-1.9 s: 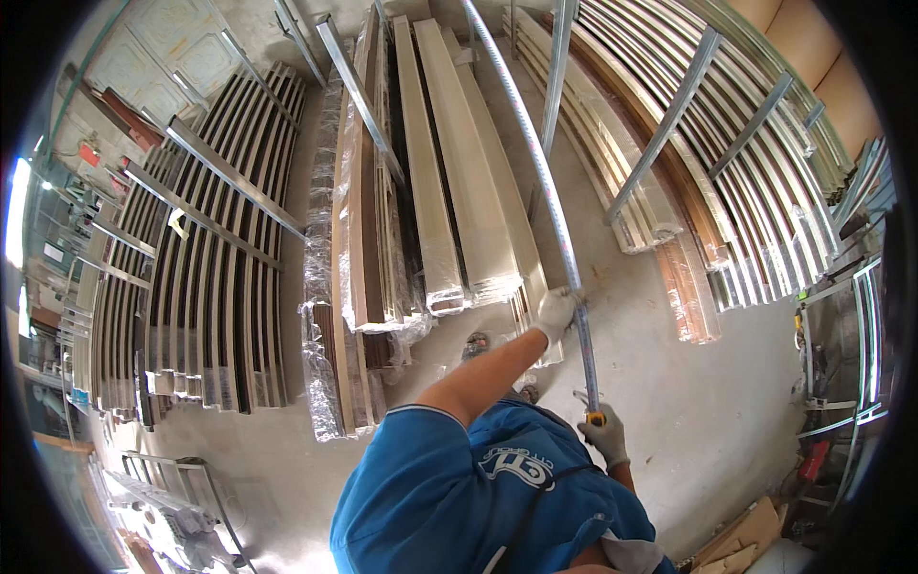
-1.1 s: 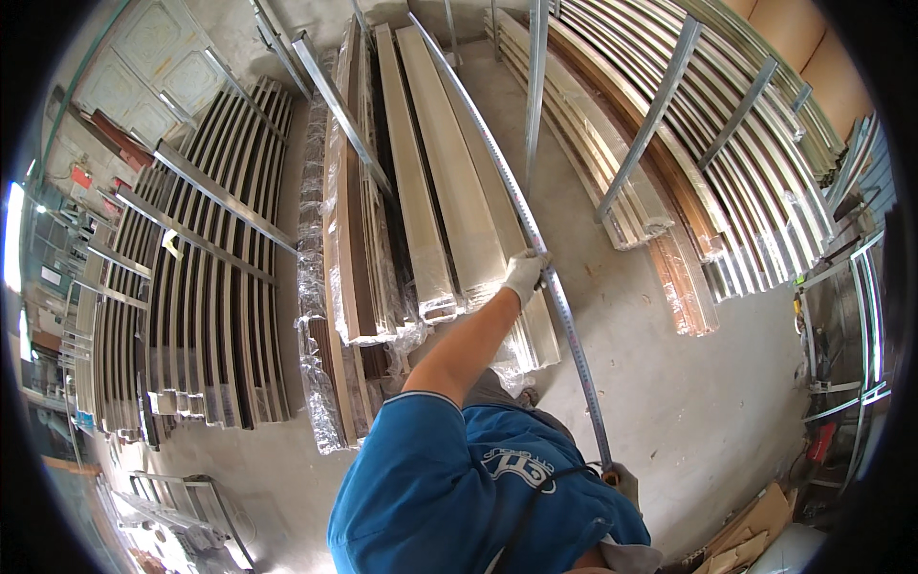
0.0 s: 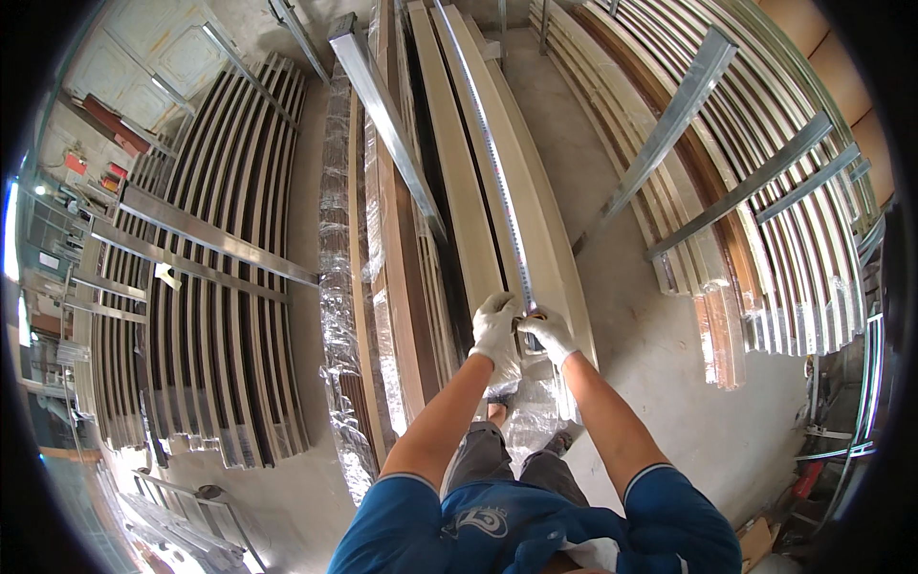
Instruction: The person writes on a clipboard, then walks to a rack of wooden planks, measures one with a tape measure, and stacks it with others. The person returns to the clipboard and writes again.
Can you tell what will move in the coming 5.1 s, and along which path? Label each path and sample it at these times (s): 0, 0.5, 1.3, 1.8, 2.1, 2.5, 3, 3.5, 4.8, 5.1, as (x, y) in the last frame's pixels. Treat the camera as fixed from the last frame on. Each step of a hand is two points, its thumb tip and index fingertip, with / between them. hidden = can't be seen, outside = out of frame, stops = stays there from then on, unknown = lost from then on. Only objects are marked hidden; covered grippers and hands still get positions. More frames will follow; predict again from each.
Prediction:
yellow and black tape measure: (531, 329) (505, 278) (494, 310) (514, 398) (515, 395) (514, 394) (513, 353) (534, 298) (658, 536) (614, 567)
left hand: (514, 300)/(514, 296) (459, 355)/(460, 350) (439, 361)/(441, 357) (447, 364)/(450, 361) (449, 365)/(452, 362) (449, 365)/(452, 361) (461, 357)/(462, 354) (493, 314)/(494, 311) (631, 471)/(633, 469) (520, 531)/(526, 526)
right hand: (519, 323)/(523, 320) (492, 269)/(495, 269) (483, 305)/(484, 303) (500, 403)/(509, 400) (501, 402)/(510, 398) (498, 401)/(508, 397) (497, 356)/(502, 352) (517, 308)/(522, 302) (621, 519)/(625, 500) (587, 546)/(591, 524)

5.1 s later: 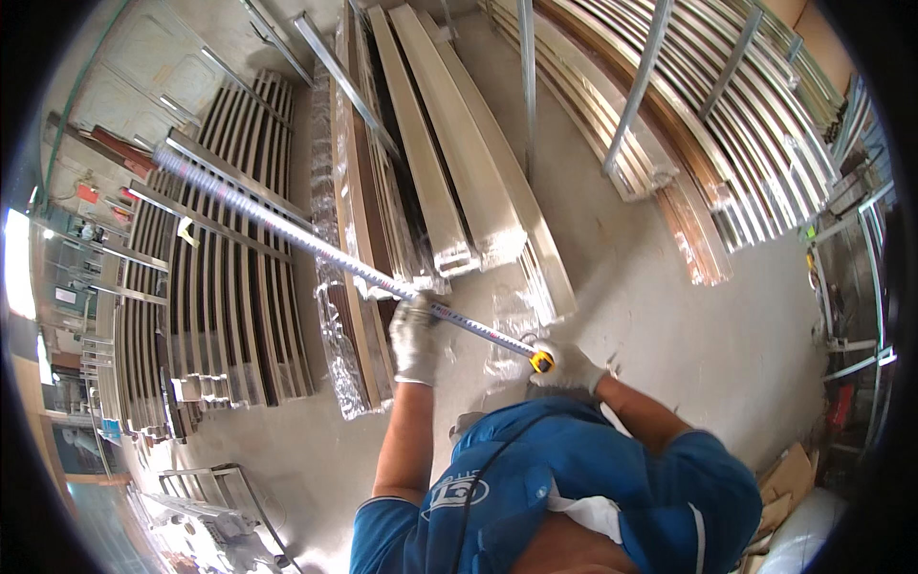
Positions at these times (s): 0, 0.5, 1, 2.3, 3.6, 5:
yellow and black tape measure: (542, 362) (390, 491) (327, 499) (192, 512) (181, 522) hidden
left hand: (421, 297)/(430, 298) (332, 484)/(340, 480) (313, 515)/(319, 509) (199, 503)/(204, 509) (178, 497)/(180, 502) (164, 491)/(165, 491)
right hand: (534, 378)/(532, 351) (423, 484)/(403, 457) (354, 496)/(324, 478) (183, 467)/(183, 461) (151, 434)/(151, 431) (126, 447)/(126, 444)

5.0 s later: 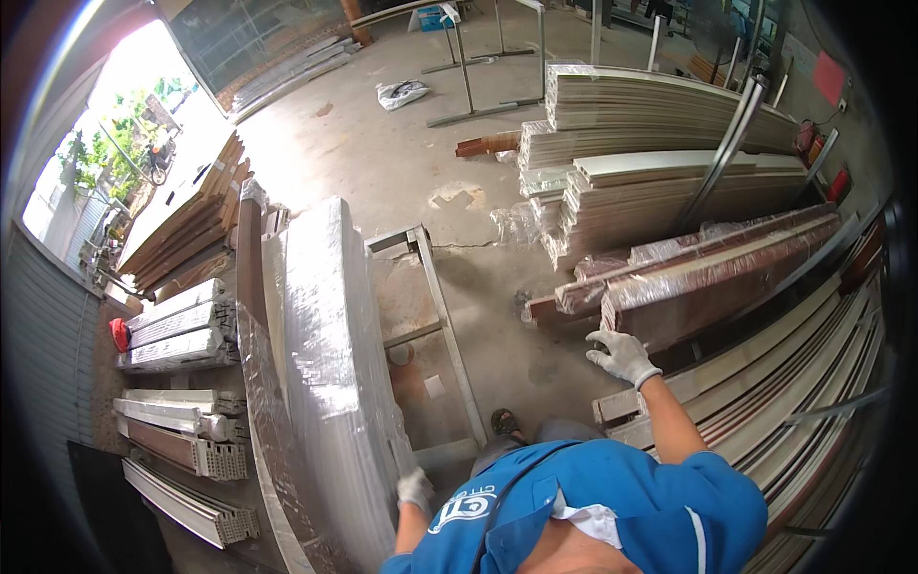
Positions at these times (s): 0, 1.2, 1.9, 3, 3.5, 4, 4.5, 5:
long beige door-frame plank: (406, 9) (406, 9) (406, 9) (406, 9) outside outside outside (439, 9)
left hand: (428, 471)/(430, 474) (383, 164)/(383, 169) (405, 109)/(405, 111) outside outside outside outside outside/(448, 1)
right hand: (591, 357)/(593, 340) (493, 140)/(500, 146) (490, 69)/(495, 72) (510, 10)/(512, 11) outside outside outside outside

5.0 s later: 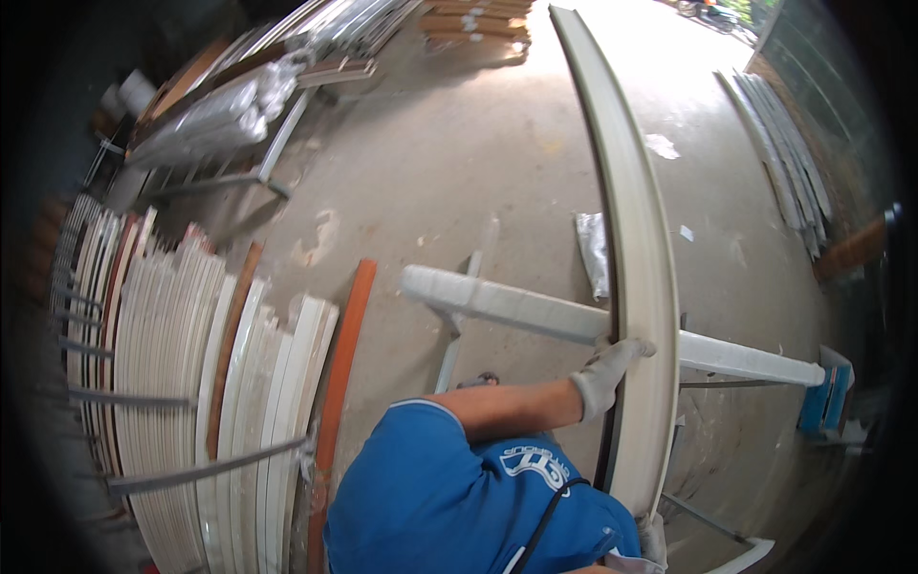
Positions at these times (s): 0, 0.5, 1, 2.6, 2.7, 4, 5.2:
long beige door-frame plank: (647, 304) (586, 252) (354, 173) (200, 154) (195, 152) (155, 160) (127, 175)
left hand: (651, 345)/(654, 350) (579, 309)/(577, 306) (315, 222)/(336, 221) (208, 149)/(215, 147) (199, 146)/(206, 143) (155, 154)/(158, 154) (126, 171)/(129, 171)
right hand: (639, 514)/(630, 518) (622, 498)/(618, 499) (412, 395)/(433, 393) (225, 118)/(234, 124) (222, 115)/(231, 120) (172, 132)/(179, 134) (132, 157)/(137, 158)

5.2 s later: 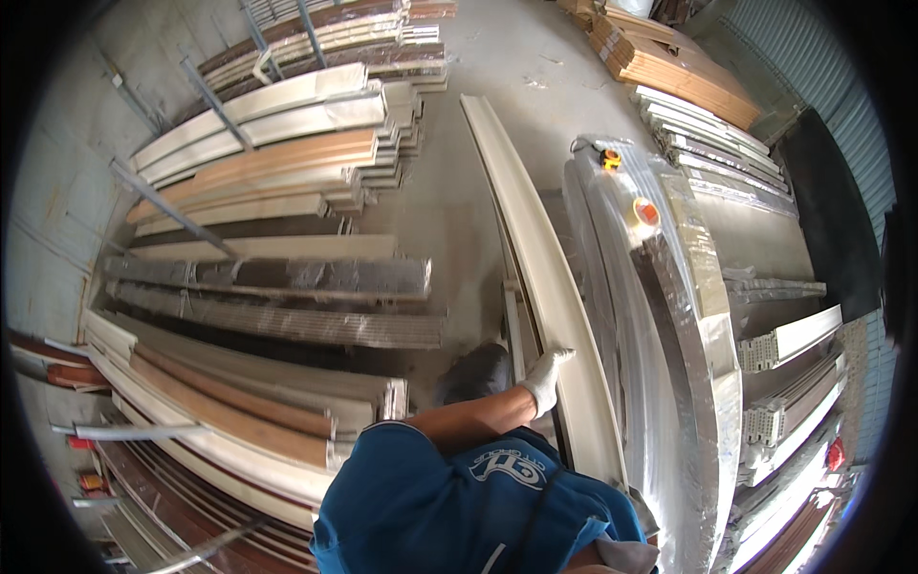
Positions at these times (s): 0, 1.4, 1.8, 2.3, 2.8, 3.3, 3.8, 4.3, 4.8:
long beige door-frame plank: (554, 298) (476, 36) (489, 14) outside outside outside outside outside (369, 3)
left hand: (571, 348)/(573, 351) (483, 41)/(491, 51) (497, 19)/(505, 26) outside/(490, 1) outside outside outside outside outside/(388, 3)
right hand: (618, 483)/(611, 478) (519, 62)/(523, 76) (532, 27)/(537, 41) outside/(530, 11) outside/(538, 0) outside outside outside outside

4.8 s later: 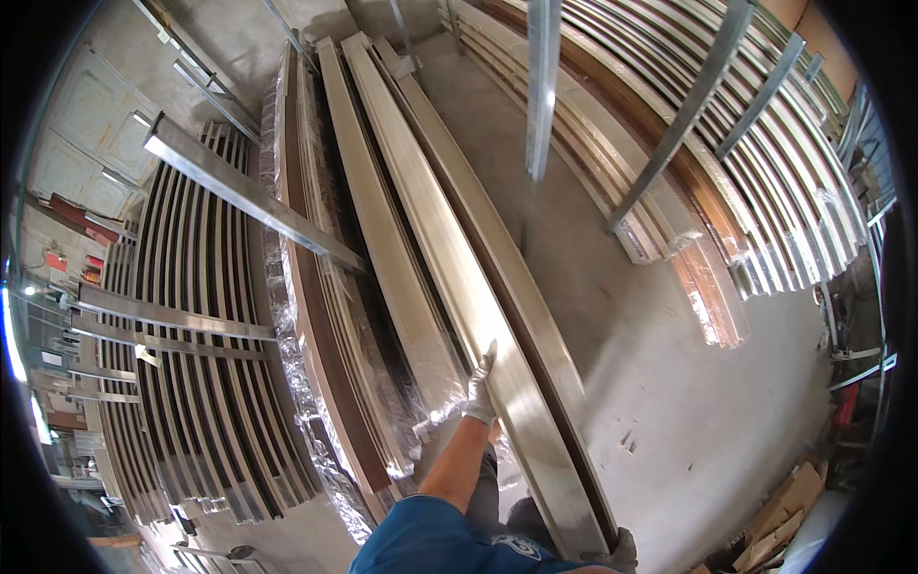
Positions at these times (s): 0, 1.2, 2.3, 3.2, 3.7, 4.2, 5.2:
long beige door-frame plank: (462, 280) (446, 259) (447, 255) (444, 247) (453, 232) (444, 233) (480, 306)
left hand: (487, 356)/(496, 346) (459, 293)/(467, 300) (452, 279)/(460, 286) (451, 272)/(454, 279) (445, 231)/(444, 239) (449, 263)/(450, 268) (458, 292)/(450, 285)
right hand: (592, 550)/(618, 530) (546, 479)/(566, 457) (546, 452)/(575, 431) (534, 431)/(553, 421) (529, 380)/(547, 374) (533, 414)/(552, 405) (546, 426)/(561, 423)

